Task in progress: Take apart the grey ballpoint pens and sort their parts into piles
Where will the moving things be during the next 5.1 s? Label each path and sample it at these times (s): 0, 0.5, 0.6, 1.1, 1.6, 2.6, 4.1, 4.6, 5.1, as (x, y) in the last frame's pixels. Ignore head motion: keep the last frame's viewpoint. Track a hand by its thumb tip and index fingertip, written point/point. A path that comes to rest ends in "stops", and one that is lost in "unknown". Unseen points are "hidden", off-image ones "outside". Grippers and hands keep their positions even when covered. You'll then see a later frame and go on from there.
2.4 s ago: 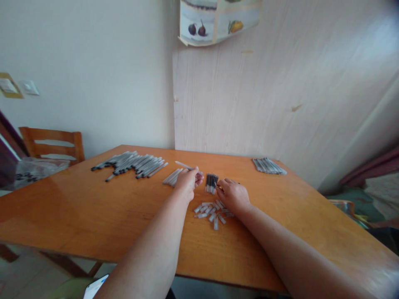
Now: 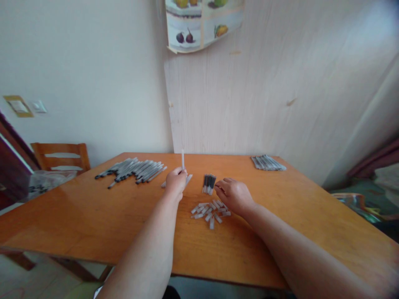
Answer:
translucent grey pen barrel: (183, 162) (183, 156) (180, 157) (173, 174) (174, 177) (173, 178) (168, 179) stops
left hand: (188, 170)/(188, 169) (181, 165)/(180, 164) (177, 165)/(176, 163) (168, 181)/(169, 180) (168, 182)/(169, 182) (169, 183)/(169, 181) (161, 178)/(162, 178) (150, 179)/(151, 176) (152, 180)/(150, 180)
right hand: (217, 188)/(218, 190) (219, 186)/(221, 189) (219, 186)/(221, 189) (219, 187)/(220, 190) (219, 187)/(220, 190) (220, 186)/(221, 190) (221, 184)/(225, 190) stops

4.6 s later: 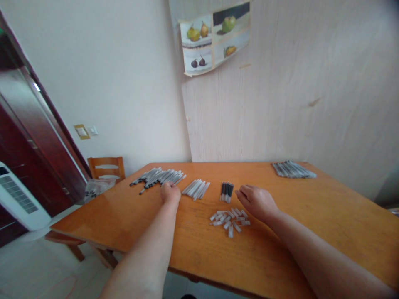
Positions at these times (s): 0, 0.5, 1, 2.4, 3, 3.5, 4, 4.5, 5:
grey ballpoint pen: hidden hidden hidden (218, 168) (223, 172) (227, 171) (239, 185) (242, 184) (243, 184)
left hand: (173, 186)/(173, 183) (174, 187)/(173, 187) (175, 187)/(173, 188) (224, 179)/(224, 179) (230, 182)/(230, 180) (230, 182)/(231, 180) (237, 192)/(239, 187) (239, 190)/(242, 193) (239, 188)/(241, 193)
right hand: (239, 192)/(244, 199) (239, 193)/(245, 200) (238, 193)/(244, 200) (235, 187)/(238, 196) (234, 186)/(235, 196) (240, 180)/(239, 190) (254, 173)/(250, 179) (254, 172)/(253, 180) (255, 172)/(254, 180)

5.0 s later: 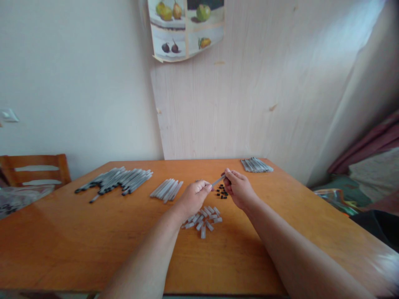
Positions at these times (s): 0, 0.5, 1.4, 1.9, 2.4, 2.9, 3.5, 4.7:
grey ballpoint pen: (215, 183) (215, 183) (196, 176) (193, 177) (192, 177) (193, 177) (192, 180) (195, 176)
left hand: (211, 187)/(214, 192) (211, 185)/(213, 191) (196, 178)/(200, 182) (194, 177)/(197, 181) (193, 176)/(197, 180) (194, 177)/(197, 181) (194, 179)/(196, 180) (201, 180)/(201, 180)
right hand: (226, 170)/(225, 178) (227, 169)/(225, 177) (223, 174)/(223, 179) (215, 199)/(215, 198) (215, 204)/(216, 204) (215, 204)/(215, 206) (211, 196)/(211, 199) (206, 189)/(209, 198)

